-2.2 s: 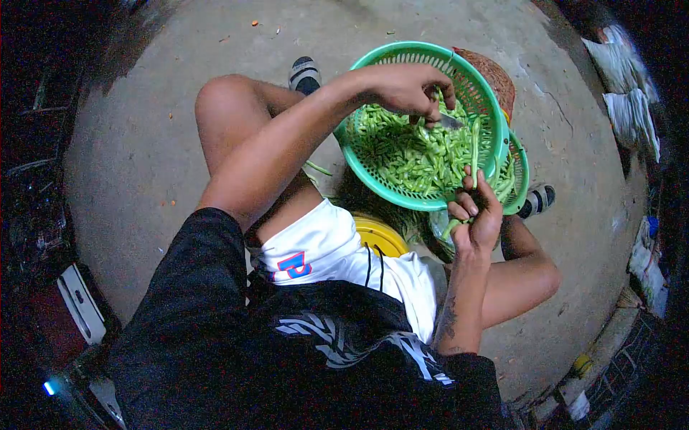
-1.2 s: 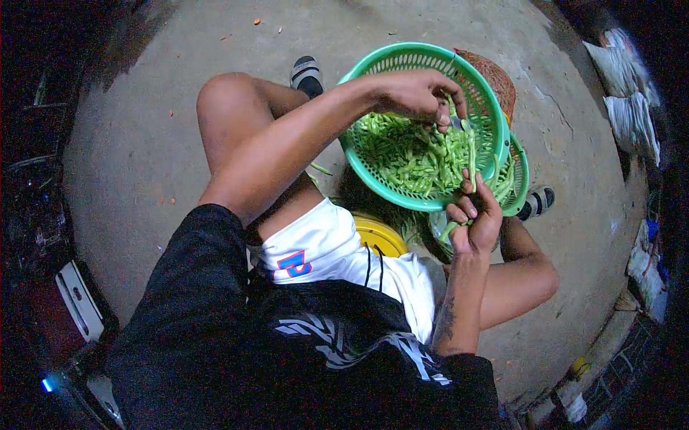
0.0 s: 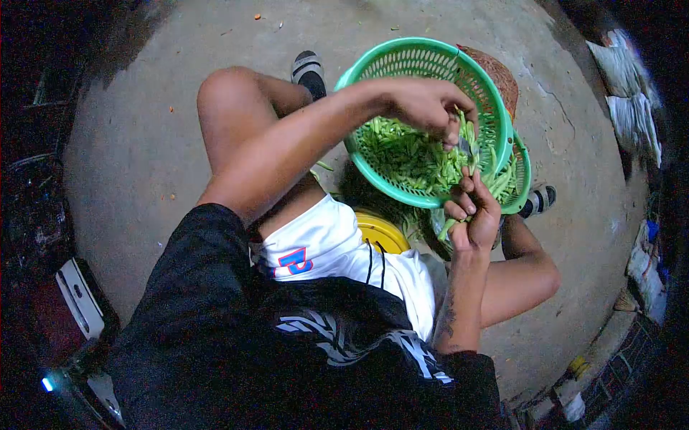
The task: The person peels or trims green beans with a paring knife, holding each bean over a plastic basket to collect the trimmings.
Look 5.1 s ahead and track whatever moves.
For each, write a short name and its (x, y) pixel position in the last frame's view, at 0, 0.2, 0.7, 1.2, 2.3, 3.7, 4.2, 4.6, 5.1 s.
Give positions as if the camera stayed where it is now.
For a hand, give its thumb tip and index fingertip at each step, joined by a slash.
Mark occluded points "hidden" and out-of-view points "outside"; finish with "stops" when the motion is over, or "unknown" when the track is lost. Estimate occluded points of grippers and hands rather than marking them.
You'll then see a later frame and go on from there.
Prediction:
paring knife with yellow handle: (461, 144) (453, 120) (463, 151) (465, 162) (461, 148) (463, 132) (458, 105) (461, 113) (468, 150)
handful of green beans: (467, 187) (469, 181) (464, 193) (461, 199) (458, 198) (468, 189) (476, 189) (475, 189) (470, 193)
left hand: (453, 143)/(472, 137) (447, 125)/(466, 121) (454, 153)/(470, 141) (452, 163)/(471, 153) (453, 157)/(471, 151) (455, 132)/(468, 125) (451, 111)/(464, 102) (452, 119)/(468, 109) (461, 147)/(478, 139)

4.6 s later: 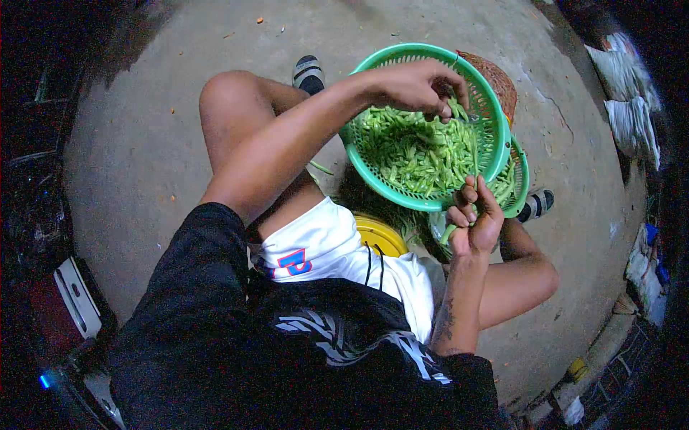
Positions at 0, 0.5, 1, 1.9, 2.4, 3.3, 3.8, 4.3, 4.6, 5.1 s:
paring knife with yellow handle: (459, 116) (466, 153) (464, 141) (466, 157) (463, 153) (456, 123) (453, 133) (460, 147) (451, 121) (461, 159)
handful of green beans: (473, 191) (468, 195) (468, 191) (464, 198) (459, 202) (464, 187) (464, 190) (464, 195) (467, 188) (460, 199)
left hand: (450, 122)/(466, 113) (458, 149)/(476, 142) (458, 141)/(472, 134) (452, 154)/(473, 146) (444, 152)/(464, 148) (441, 126)/(458, 120) (444, 136)/(464, 130) (449, 149)/(472, 140) (445, 127)/(460, 116) (448, 158)/(468, 150)
right hand: (484, 179)/(471, 177) (482, 174)/(467, 171) (481, 176)/(470, 172) (479, 174)/(468, 168) (469, 176)/(449, 165) (475, 178)/(464, 174) stops

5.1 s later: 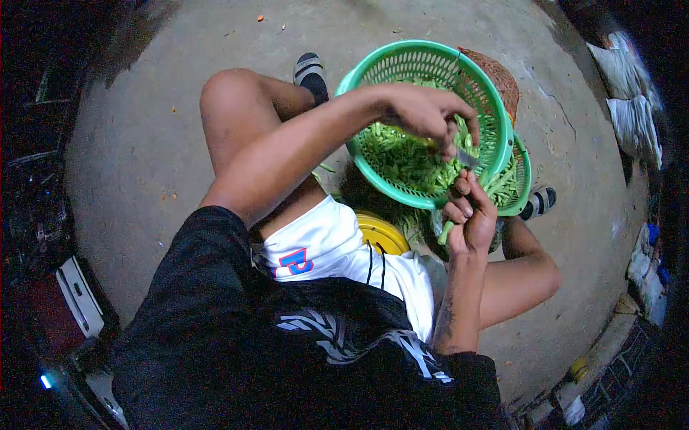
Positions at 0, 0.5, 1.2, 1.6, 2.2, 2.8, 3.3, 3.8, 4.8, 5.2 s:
paring knife with yellow handle: (463, 157) (456, 157) (457, 142) (459, 123) (454, 115) (462, 131) (464, 148) (459, 131) (459, 147) (459, 151)
handful of green beans: (462, 198) (461, 198) (453, 192) (470, 182) (469, 186) (469, 186) (467, 191) (467, 188) (462, 192) (459, 194)
left hand: (450, 157)/(470, 148) (447, 159)/(466, 153) (455, 149)/(474, 145) (461, 129)/(476, 123) (450, 119)/(461, 112) (448, 128)/(467, 115) (446, 144)/(469, 135) (448, 136)/(466, 130) (448, 150)/(466, 141) (450, 153)/(469, 145)
right hand: (474, 177)/(465, 173) (476, 179)/(466, 171) (453, 184)/(422, 171) (484, 175)/(460, 169) (481, 181)/(467, 175) (480, 182)/(467, 175) (480, 181)/(466, 172) (480, 178)/(465, 169) (476, 176)/(463, 169) (475, 173)/(460, 166)

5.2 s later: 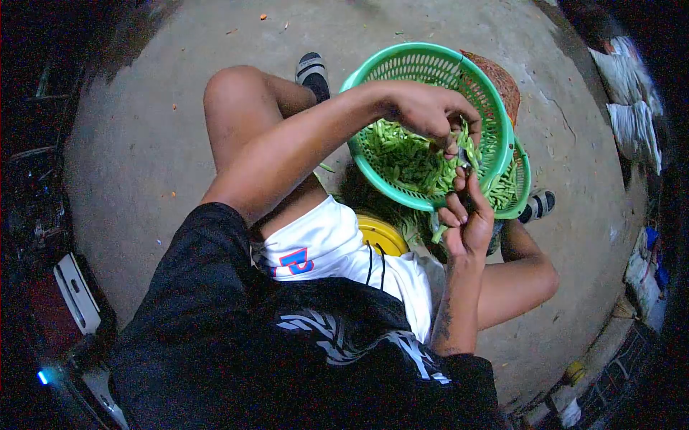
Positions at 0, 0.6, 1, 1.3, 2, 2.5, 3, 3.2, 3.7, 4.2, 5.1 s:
paring knife with yellow handle: (461, 155) (458, 172) (458, 132) (462, 157) (459, 112) (458, 119) (463, 165) (463, 139) (461, 161) (461, 149) (461, 155)
handful of green beans: (460, 198) (455, 208) (457, 192) (454, 186) (470, 191) (470, 191) (465, 200) (467, 190) (462, 199) (462, 197) (446, 197)
left hand: (452, 157)/(471, 149) (449, 171)/(468, 166) (448, 136)/(465, 127) (455, 163)/(472, 158) (447, 117)/(463, 109) (449, 123)/(464, 113) (451, 162)/(470, 154) (450, 143)/(467, 137) (450, 158)/(464, 150) (450, 148)/(468, 143) (451, 154)/(469, 148)
right hand: (476, 177)/(462, 170) (470, 185)/(466, 172) (477, 174)/(458, 153) (453, 171)/(445, 175) (481, 185)/(469, 181) (481, 187)/(472, 182) (478, 181)/(470, 177) (480, 180)/(471, 176) (475, 180)/(466, 178) (474, 179)/(468, 175) (454, 173)/(444, 175)

